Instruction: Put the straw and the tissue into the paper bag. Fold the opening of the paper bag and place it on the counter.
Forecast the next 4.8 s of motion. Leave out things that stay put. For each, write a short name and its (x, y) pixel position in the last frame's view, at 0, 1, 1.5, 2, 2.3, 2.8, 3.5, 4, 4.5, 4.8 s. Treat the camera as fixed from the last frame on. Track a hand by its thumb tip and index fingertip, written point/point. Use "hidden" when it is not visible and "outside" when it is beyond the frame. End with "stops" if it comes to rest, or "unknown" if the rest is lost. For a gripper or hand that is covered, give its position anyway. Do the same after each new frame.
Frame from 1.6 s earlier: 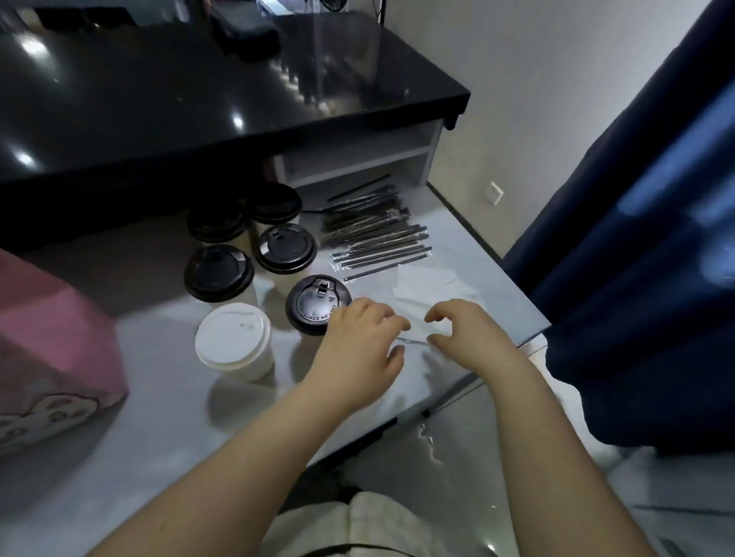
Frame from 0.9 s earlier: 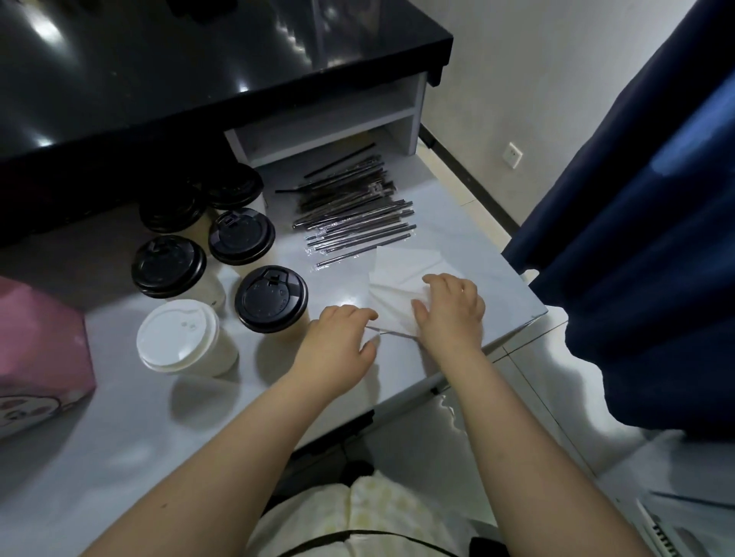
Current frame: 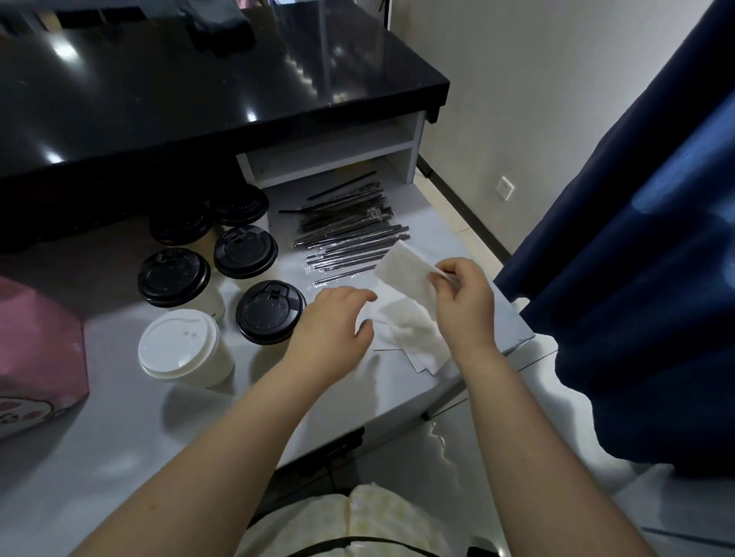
white paper tissue: (410, 273) outside outside outside hidden hidden hidden hidden hidden hidden
pink cat-print bag with white handles: (37, 354) outside (9, 365) (24, 353) (19, 355) (42, 350) (83, 356) (57, 334) (66, 327) (75, 325)
left hand: (367, 316)/(373, 291) outside outside outside outside outside outside outside outside outside
right hand: (436, 274)/(435, 270) outside outside outside outside outside outside outside (12, 367)/outside (33, 382)/(20, 377)

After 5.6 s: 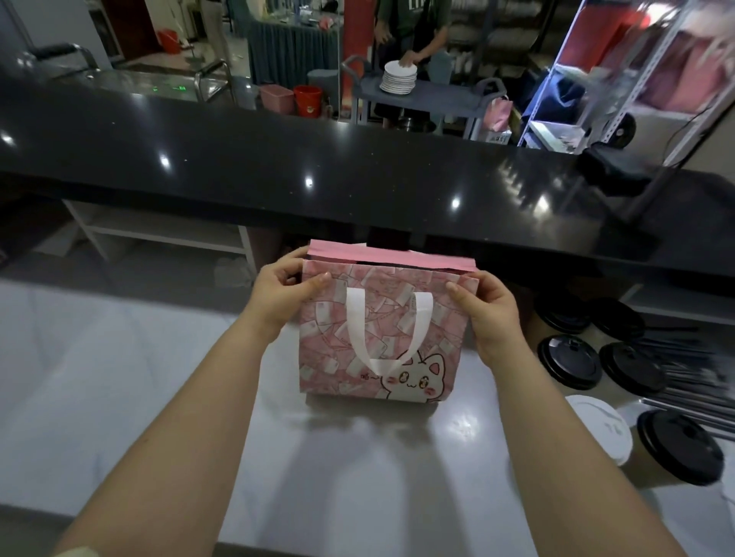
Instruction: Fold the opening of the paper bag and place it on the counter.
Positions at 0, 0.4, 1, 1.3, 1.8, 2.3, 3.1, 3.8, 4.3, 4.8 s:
pink cat-print bag with white handles: (385, 327) (381, 342) (373, 357) (372, 357) (374, 359) (377, 361) (379, 348) (375, 358) (357, 364) (205, 387)
left hand: (331, 275)/(331, 268) (317, 282)/(311, 279) (309, 306)/(318, 295) (321, 298)/(311, 280) (356, 299)/(358, 285) (360, 303)/(373, 307) (308, 343)/(285, 308) (302, 413)/(300, 402) (295, 447)/(293, 435) (139, 547)/(112, 546)
right hand: (444, 285)/(453, 279) (451, 290)/(458, 284) (460, 319)/(447, 303) (443, 311)/(457, 296) (418, 298)/(418, 291) (409, 311)/(408, 317) (459, 346)/(470, 326) (444, 374)/(446, 367) (429, 405)/(430, 397) (320, 406)/(321, 400)

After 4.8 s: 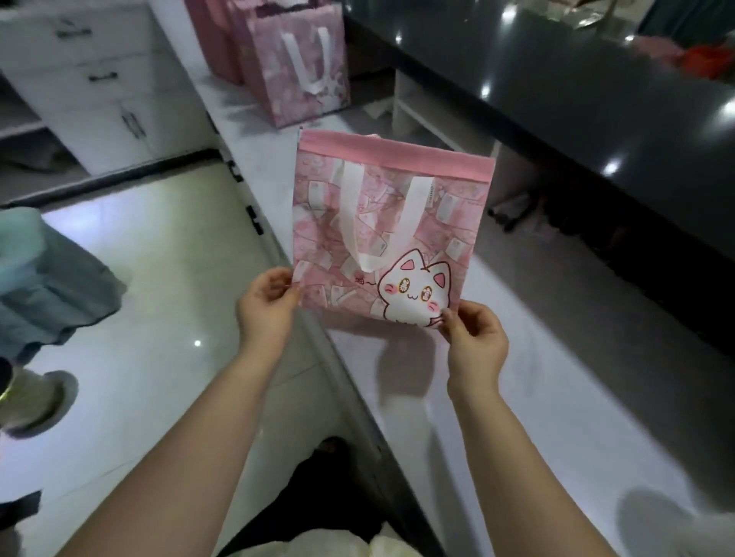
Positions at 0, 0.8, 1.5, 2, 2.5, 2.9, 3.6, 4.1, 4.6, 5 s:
pink cat-print bag with white handles: (385, 230) outside outside outside outside outside outside outside outside outside
left hand: (300, 285)/(292, 272) outside outside outside outside outside outside outside outside outside
right hand: (443, 312)/(447, 307) outside outside outside outside outside outside outside outside outside

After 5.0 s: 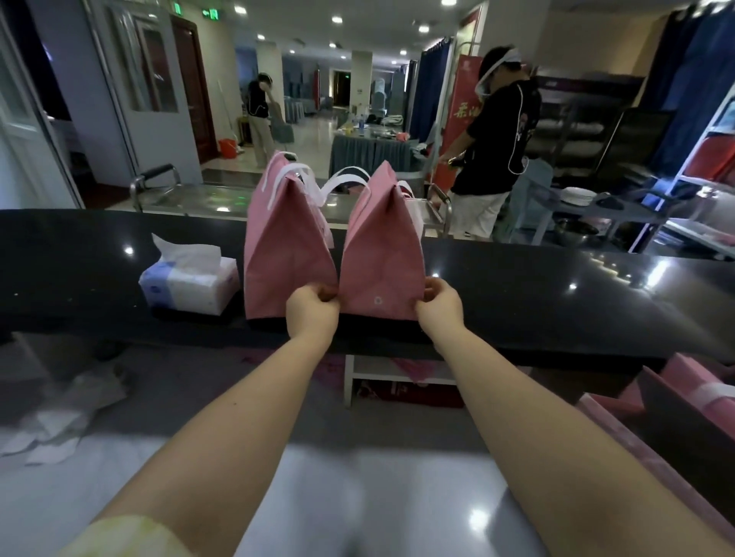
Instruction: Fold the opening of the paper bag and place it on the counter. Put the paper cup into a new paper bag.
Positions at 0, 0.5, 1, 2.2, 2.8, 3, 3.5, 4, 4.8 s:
pink cat-print bag with white handles: (382, 250) (365, 253) (370, 256) hidden hidden hidden hidden hidden hidden
left hand: (336, 301)/(340, 293) (342, 299)/(331, 287) (496, 356)/(497, 325) outside outside outside outside outside outside
right hand: (410, 291)/(412, 285) (399, 300)/(405, 287) (535, 359)/(528, 332) unknown

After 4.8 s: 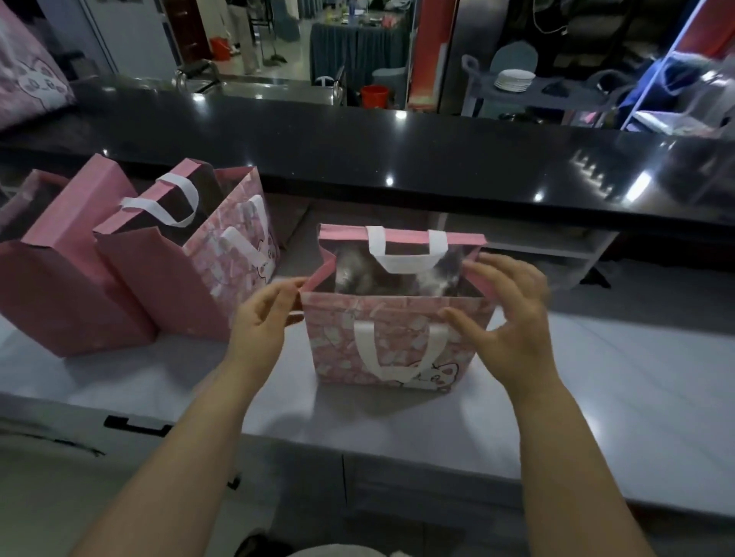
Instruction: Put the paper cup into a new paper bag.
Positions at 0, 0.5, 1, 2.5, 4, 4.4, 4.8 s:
pink cat-print bag with white handles: (393, 316) (404, 322) (402, 327) outside outside outside outside
left hand: (298, 284)/(309, 278) (322, 322)/(325, 310) (331, 351)/(335, 345) outside outside outside outside
right hand: (445, 310)/(467, 264) (481, 337)/(482, 329) (461, 372)/(461, 367) outside outside outside outside

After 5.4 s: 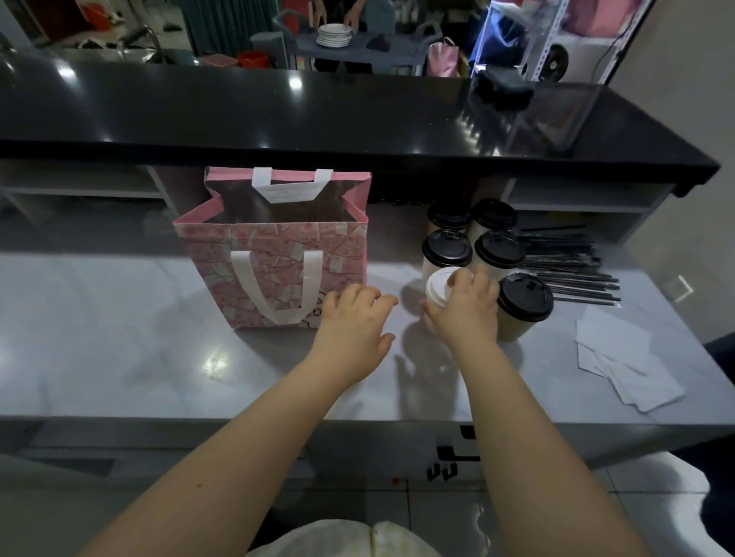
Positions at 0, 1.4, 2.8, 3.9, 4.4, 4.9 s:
pink cat-print bag with white handles: (284, 253) (264, 249) (255, 258) (242, 246) (236, 224) (236, 224)
white paper cup with white lid: (446, 296) (294, 177) (290, 261) (276, 274) hidden hidden
left hand: (394, 327)/(393, 292) (232, 244)/(240, 165) (233, 295)/(248, 176) (240, 235)/(240, 171) (303, 184)/(311, 176) (434, 269)/(445, 257)
right hand: (425, 300)/(457, 278) (258, 175)/(267, 107) (263, 256)/(279, 205) (246, 259)/(261, 213) (325, 212)/(324, 196) (460, 292)/(468, 267)

